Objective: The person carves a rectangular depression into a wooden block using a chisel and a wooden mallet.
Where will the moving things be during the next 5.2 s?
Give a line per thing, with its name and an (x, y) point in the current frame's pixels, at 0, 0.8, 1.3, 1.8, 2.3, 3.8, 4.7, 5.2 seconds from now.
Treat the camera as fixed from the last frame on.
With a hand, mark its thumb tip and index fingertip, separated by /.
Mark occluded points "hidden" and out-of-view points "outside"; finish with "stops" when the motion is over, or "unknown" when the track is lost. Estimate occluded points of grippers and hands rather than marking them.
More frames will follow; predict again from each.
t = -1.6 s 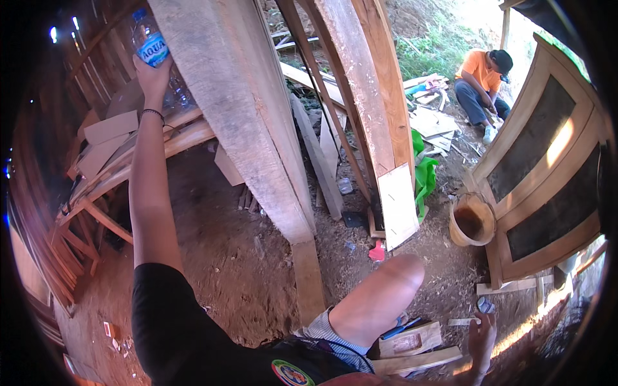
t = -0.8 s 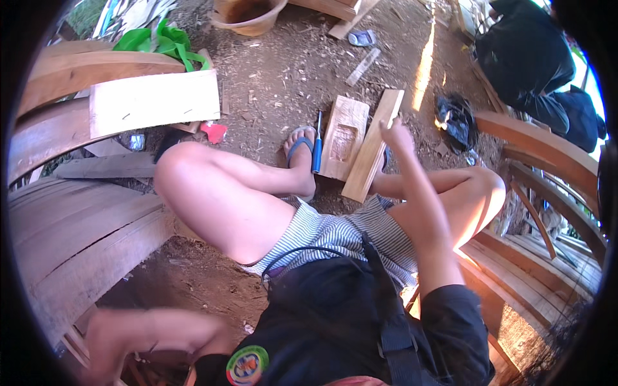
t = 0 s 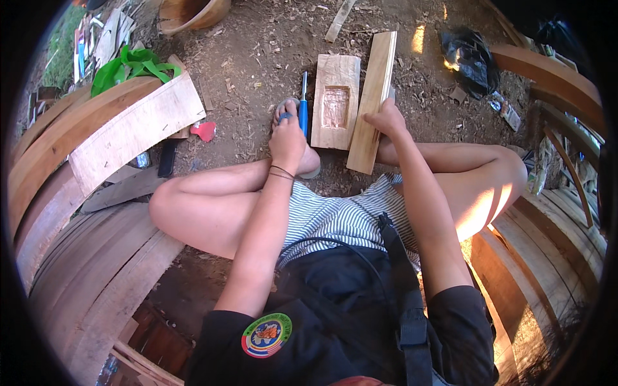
blue-handled chisel: (303, 106) (306, 106) (292, 94) (300, 92) (273, 96) (296, 83) (315, 87) (316, 85)
wooden block with rectangular recess: (335, 101) (335, 101) (338, 102) (330, 126) stops
long wooden plank mallet: (373, 101) (373, 102) (377, 93) (374, 105) (364, 96) (377, 127) (402, 105) (403, 93)
left hand: (303, 132)/(297, 114) (311, 144)/(307, 118) (293, 113)/(286, 100) (306, 94)/(296, 84) (290, 87)/(284, 87) (308, 84)/(301, 78) (327, 95)/(318, 83) (329, 95)/(321, 83)
right hand: (366, 116)/(386, 106) (371, 103)/(383, 82) (323, 154)/(331, 131) (357, 112)/(378, 94) (360, 89)/(371, 76) (365, 125)/(375, 111) (394, 131)/(403, 74) (379, 137)/(364, 73)

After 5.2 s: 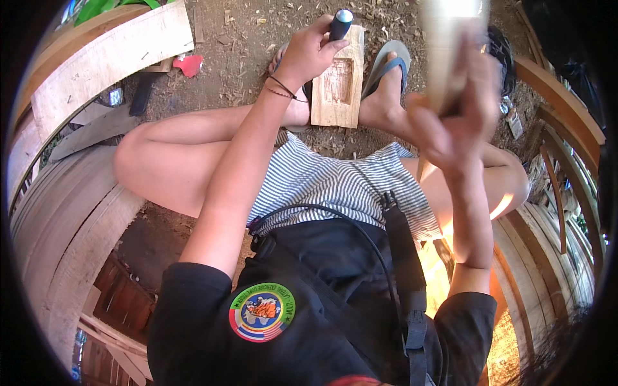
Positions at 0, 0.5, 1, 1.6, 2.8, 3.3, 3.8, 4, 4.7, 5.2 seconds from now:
blue-handled chisel: (339, 28) (331, 30) (341, 29) (340, 30) (310, 22) (313, 24) (343, 27) (347, 26) (346, 29) (352, 33)
long wooden plank mallet: (446, 63) (428, 60) (464, 42) (423, 68) (413, 86) (413, 85) (411, 65) (403, 53) (405, 57) (406, 61)
left hand: (346, 43)/(339, 29) (342, 37)/(334, 25) (341, 42)/(341, 28) (351, 41)/(340, 31) (324, 22)/(313, 17) (326, 23)/(320, 23) (350, 40)/(340, 24) (355, 44)/(342, 26) (349, 37)/(336, 23) (356, 51)/(345, 33)
right hand: (410, 100)/(415, 27) (415, 114)/(439, 51) (425, 75)/(464, 8) (406, 93)/(428, 37) (399, 93)/(419, 56) (399, 95)/(419, 58) (400, 98)/(414, 59) (399, 99)/(412, 58) (400, 98)/(413, 57) (398, 98)/(410, 62)

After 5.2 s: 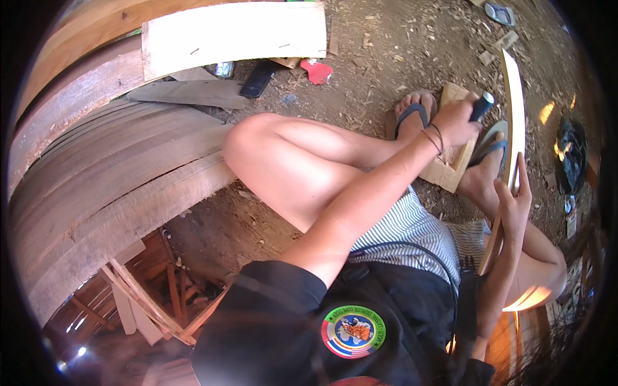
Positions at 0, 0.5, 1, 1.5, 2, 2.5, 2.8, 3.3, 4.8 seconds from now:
blue-handled chisel: (480, 107) (492, 107) (467, 71) (451, 81) (470, 91) (465, 89) (466, 89) (465, 108) (443, 78)
long wooden plank mallet: (514, 150) (493, 146) (489, 143) (489, 157) (489, 155) (489, 152) (492, 153) (506, 149) (517, 172)
left hand: (479, 125)/(474, 104) (481, 125)/(479, 110) (476, 89)/(469, 81) (462, 89)/(453, 71) (476, 109)/(474, 96) (473, 102)/(470, 92) (474, 107)/(471, 97) (476, 118)/(478, 102) (453, 84)/(446, 73)
right hand: (500, 182)/(517, 153) (485, 180)/(499, 151) (478, 177)/(496, 153) (478, 178)/(499, 154) (477, 174)/(498, 153) (478, 174)/(499, 152) (479, 175)/(501, 153) (505, 196)/(537, 144) (504, 189)/(524, 158)

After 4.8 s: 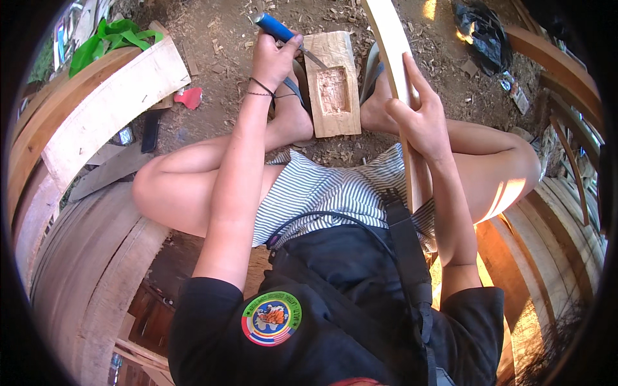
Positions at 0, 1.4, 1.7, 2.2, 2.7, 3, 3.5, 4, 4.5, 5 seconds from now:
blue-handled chisel: (288, 38) hidden hidden (280, 45) (293, 43) (294, 45) (314, 49) (301, 46) (289, 44) (301, 45)
long wooden plank mallet: (403, 77) (352, 63) (341, 60) (413, 70) (406, 73) (406, 75) (438, 75) (334, 62) (401, 77) (396, 76)
left hand: (299, 37)/(289, 31) (337, 55)/(336, 41) (339, 54)/(338, 38) (287, 41)/(280, 38) (306, 44)/(293, 35) (308, 49)/(297, 40) (331, 57)/(322, 46) (323, 49)/(318, 40) (300, 42)/(288, 36) (317, 48)/(307, 43)
right hand: (392, 103)/(407, 60) (384, 120)/(376, 46) (385, 113)/(375, 39) (399, 93)/(410, 32) (396, 95)/(410, 45) (396, 99)/(412, 48) (404, 126)/(435, 24) (370, 111)/(357, 47) (392, 91)/(403, 44) (390, 96)/(401, 47)

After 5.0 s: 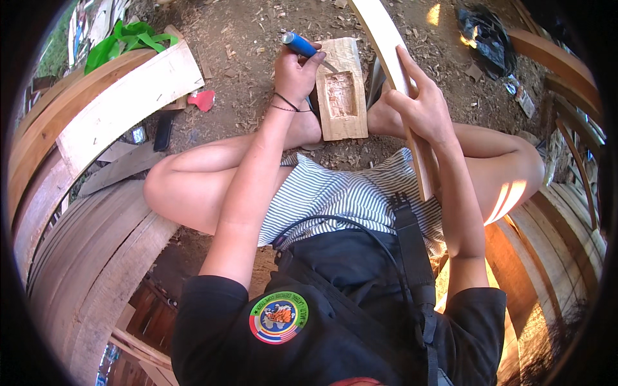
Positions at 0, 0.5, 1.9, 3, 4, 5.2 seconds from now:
blue-handled chisel: (308, 50) (320, 63) (302, 49) (325, 51) (308, 42) (336, 40)
long wooden plank mallet: (398, 77) (356, 52) (395, 76) (376, 38) (406, 78) (475, 60)
left hand: (323, 53)/(315, 49) (344, 53)/(334, 44) (316, 48)/(308, 43) (344, 56)/(339, 41) (322, 41)/(310, 36) (350, 52)/(339, 40)
right hand: (391, 96)/(402, 50) (388, 116)/(383, 42) (394, 99)/(398, 44) (383, 101)/(383, 33) (394, 94)/(408, 49) (433, 79)/(458, 1)

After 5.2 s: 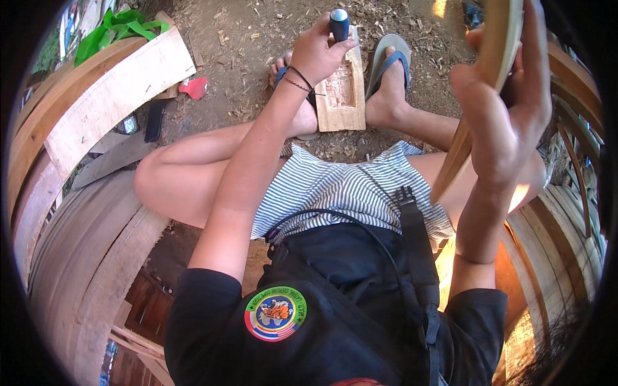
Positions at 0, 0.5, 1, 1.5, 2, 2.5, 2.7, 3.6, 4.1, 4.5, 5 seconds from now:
blue-handled chisel: (339, 28) (344, 25) (349, 22) (340, 33) (338, 25) (319, 22) (312, 27) hidden hidden (322, 17) (301, 41)
long wooden plank mallet: (492, 68) (368, 40) (513, 57) (386, 21) (413, 84) (434, 81) (424, 84) (362, 28) (351, 62) (436, 64) (436, 72)
left hand: (353, 42)/(342, 29) (355, 36)/(346, 18) (360, 40)/(350, 27) (354, 44)/(346, 22) (365, 19)/(348, 21) (335, 22)/(321, 15) (332, 29)/(317, 20) (340, 50)/(339, 35) (349, 60)/(348, 38) (343, 15)/(331, 13) (320, 48)/(308, 37)
right hand: (445, 83)/(479, 3) (397, 85)/(394, 26) (415, 83)/(429, 4) (420, 84)/(420, 20) (409, 78)/(414, 56) (423, 75)/(433, 47) (416, 75)/(425, 47) (403, 115)/(403, 34) (394, 119)/(378, 53) (424, 75)/(439, 33) (423, 85)/(439, 44)

